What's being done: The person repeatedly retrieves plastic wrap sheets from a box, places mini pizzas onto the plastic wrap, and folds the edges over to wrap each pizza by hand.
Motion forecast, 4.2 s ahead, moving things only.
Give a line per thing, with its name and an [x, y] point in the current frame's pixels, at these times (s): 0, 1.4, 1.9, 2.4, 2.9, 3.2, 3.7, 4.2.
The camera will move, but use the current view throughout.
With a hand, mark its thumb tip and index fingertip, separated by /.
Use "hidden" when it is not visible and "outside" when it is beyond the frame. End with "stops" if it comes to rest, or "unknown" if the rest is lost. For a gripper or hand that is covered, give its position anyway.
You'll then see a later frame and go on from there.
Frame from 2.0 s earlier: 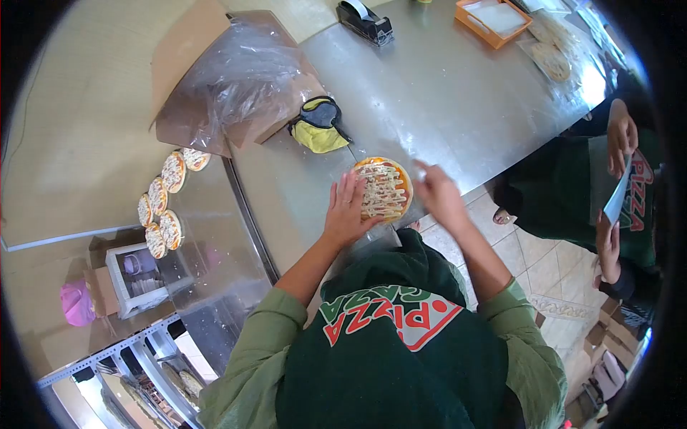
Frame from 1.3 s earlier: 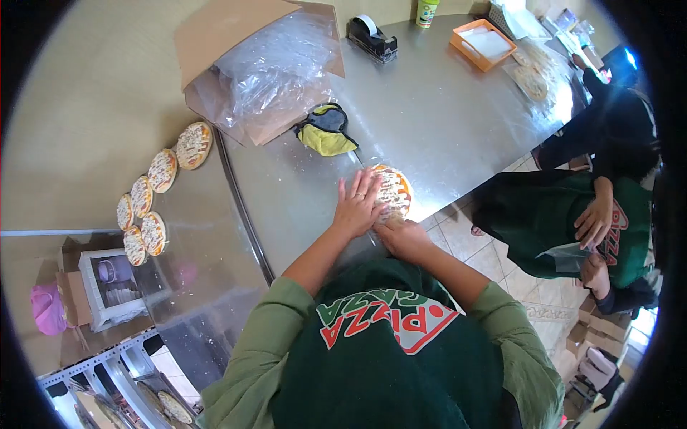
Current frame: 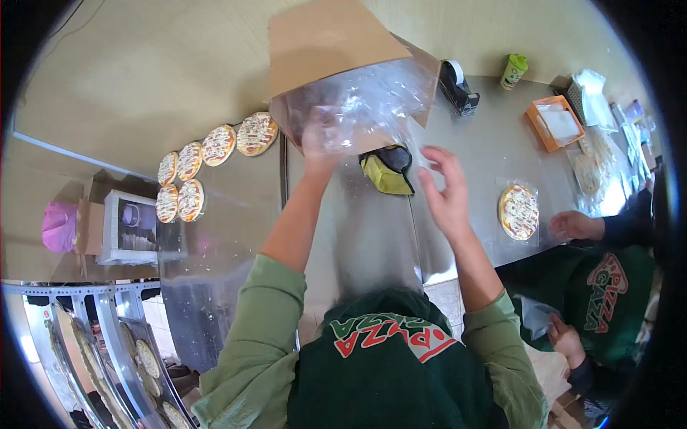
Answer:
clear plastic wrap sheet: [349, 123] [299, 155] [246, 187] [274, 220] [352, 226] [371, 236] [400, 244] [422, 246]
left hand: [344, 116]/[339, 112] [294, 194]/[301, 172] [202, 262]/[212, 241] [218, 259]/[230, 242] [313, 247]/[314, 247] [337, 240]/[346, 256] [340, 236]/[336, 238] [401, 276]/[391, 230]
right hand: [419, 173]/[426, 148] [325, 111]/[318, 102] [340, 108]/[336, 97] [307, 250]/[283, 236] [367, 248]/[359, 244] [399, 247]/[394, 252] [472, 223]/[472, 223] [498, 212]/[499, 203]

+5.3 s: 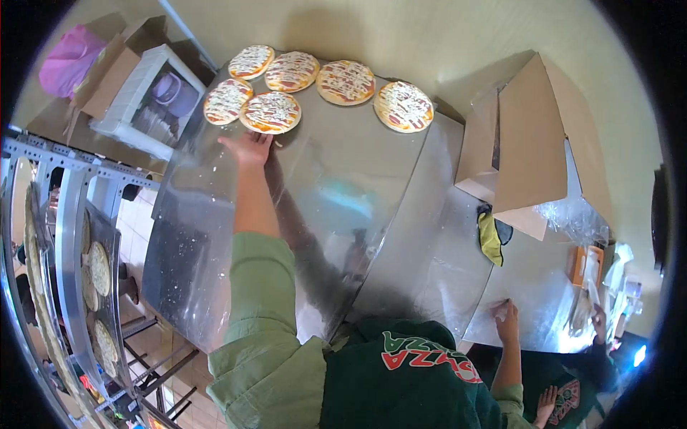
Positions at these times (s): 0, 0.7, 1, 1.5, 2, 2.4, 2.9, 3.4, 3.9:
mini pizza: [269, 113] [425, 246] [482, 309] [482, 312] [482, 312] [487, 317] [495, 322] [490, 320] [513, 318]
clear plastic wrap sheet: [456, 290] [456, 290] [456, 290] [445, 294] [450, 296] [477, 312] [479, 311] [479, 311] [505, 314]
left hand: [216, 140]/[255, 125] [385, 224]/[415, 215] [472, 271]/[485, 292] [449, 272]/[448, 255] [460, 274]/[454, 270] [470, 334]/[493, 302] [491, 310]/[501, 287] [478, 309]/[485, 286] [424, 275]/[410, 255]
right hand: [498, 320]/[511, 300] [502, 319]/[516, 308] [508, 321]/[519, 311] [445, 332]/[457, 317] [472, 335]/[470, 335] [507, 338]/[519, 337] [477, 337]/[486, 325] [498, 320]/[503, 316] [522, 311]/[521, 306]

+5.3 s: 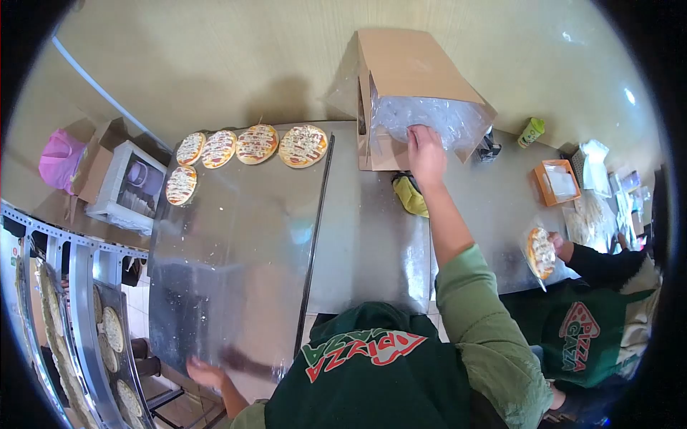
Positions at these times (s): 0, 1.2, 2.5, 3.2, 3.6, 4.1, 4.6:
clear plastic wrap sheet: hidden [343, 200] [396, 245] [406, 268] [433, 268] stops
left hand: [193, 358]/[188, 359] [332, 219]/[345, 220] [370, 233]/[374, 243] [360, 249]/[354, 248] [420, 271]/[422, 240] [391, 289]/[396, 249] [163, 222]/[175, 217]
right hand: [411, 138]/[414, 133] [391, 118]/[386, 110] [437, 247]/[431, 245] [476, 250]/[475, 252] [489, 252]/[490, 251] [460, 258]/[473, 238] [456, 261]/[462, 246]

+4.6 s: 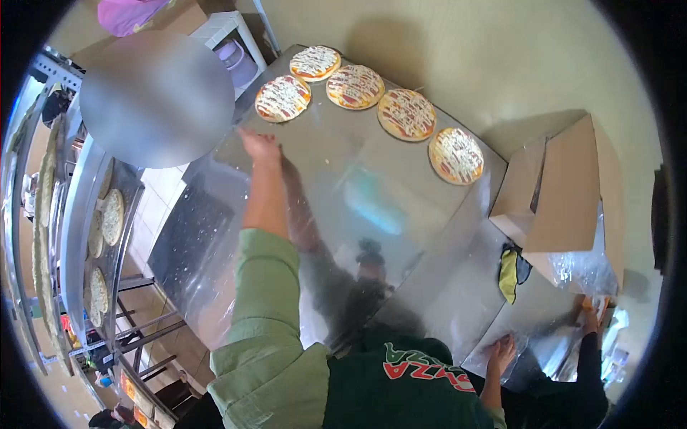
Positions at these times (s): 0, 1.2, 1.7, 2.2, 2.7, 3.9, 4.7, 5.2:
mini pizza: [282, 99] [473, 324] [489, 348] [489, 349] [489, 348] [478, 333] [528, 359] [528, 359]
clear plastic wrap sheet: [472, 327] [472, 327] [472, 327] [471, 329] [483, 344] [471, 328] [530, 358] [530, 358]
clear plastic wrap sheet: hidden hidden hidden hidden hidden hidden [554, 276] [508, 309]
left hand: [237, 131]/[253, 130] [449, 284]/[475, 298] [486, 318]/[478, 314] [482, 305]/[475, 305] [473, 365]/[501, 337] [477, 332]/[474, 317] [565, 261]/[563, 254] [523, 261]/[515, 263]
right hand: [498, 344]/[510, 335] [507, 350]/[518, 343] [509, 364]/[516, 357] [457, 355]/[456, 356] [504, 380]/[508, 382] [506, 341]/[501, 335] [541, 339]/[564, 322] [540, 292]/[558, 270]

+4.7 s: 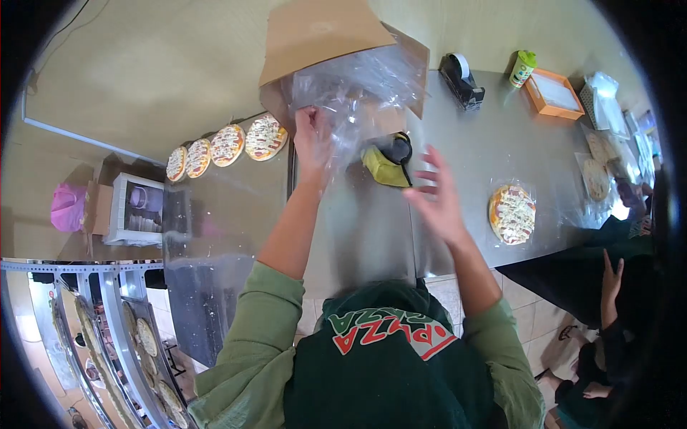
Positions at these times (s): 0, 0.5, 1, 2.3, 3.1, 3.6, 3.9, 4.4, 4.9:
clear plastic wrap sheet: [341, 134] [317, 205] [310, 197] [297, 210] [351, 235] [332, 243] [338, 239] [342, 222] [369, 212]
left hand: [326, 116]/[321, 114] [244, 171]/[251, 175] [241, 193]/[251, 199] [255, 239]/[273, 228] [277, 235]/[275, 235] [275, 230]/[274, 227] [282, 250]/[282, 249] [259, 220]/[238, 213] [293, 225]/[299, 233]
right hand: [409, 191]/[433, 148] [317, 163]/[318, 131] [310, 221]/[315, 205] [369, 202]/[377, 179] [339, 254]/[339, 250] [320, 253]/[322, 235] [330, 252]/[328, 248] [316, 243]/[311, 239] [386, 227]/[384, 222]

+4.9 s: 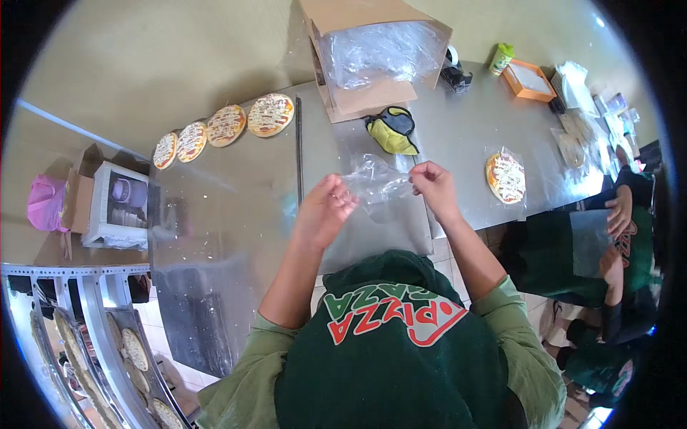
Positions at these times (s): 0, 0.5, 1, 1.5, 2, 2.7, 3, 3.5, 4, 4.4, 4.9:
mini pizza: [270, 115] [270, 115] [270, 115] [270, 115] [270, 115] [279, 114] [282, 129] [380, 191] [418, 197] [418, 197] [426, 198]
clear plastic wrap sheet: [378, 182] [368, 224] [395, 217] [408, 219] [403, 216] [403, 216] [403, 216] [403, 216] [393, 214] [383, 214] [418, 213]
left hand: [334, 173]/[340, 180] [367, 176]/[373, 197] [357, 182]/[349, 179] [405, 230]/[399, 186] [297, 148]/[285, 148] [234, 134]/[261, 127] [260, 142]/[266, 140] [334, 185]/[362, 177] [374, 194]/[362, 183] [359, 179]/[357, 187] [429, 223]/[421, 180]
right hand: [413, 178]/[411, 175] [405, 192]/[404, 197] [462, 181]/[460, 182] [458, 188]/[456, 169] [451, 196]/[456, 173] [450, 194]/[455, 171] [452, 196]/[457, 174] [458, 196]/[462, 175] [412, 220]/[412, 208] [377, 234]/[380, 231] [478, 203]/[491, 199]

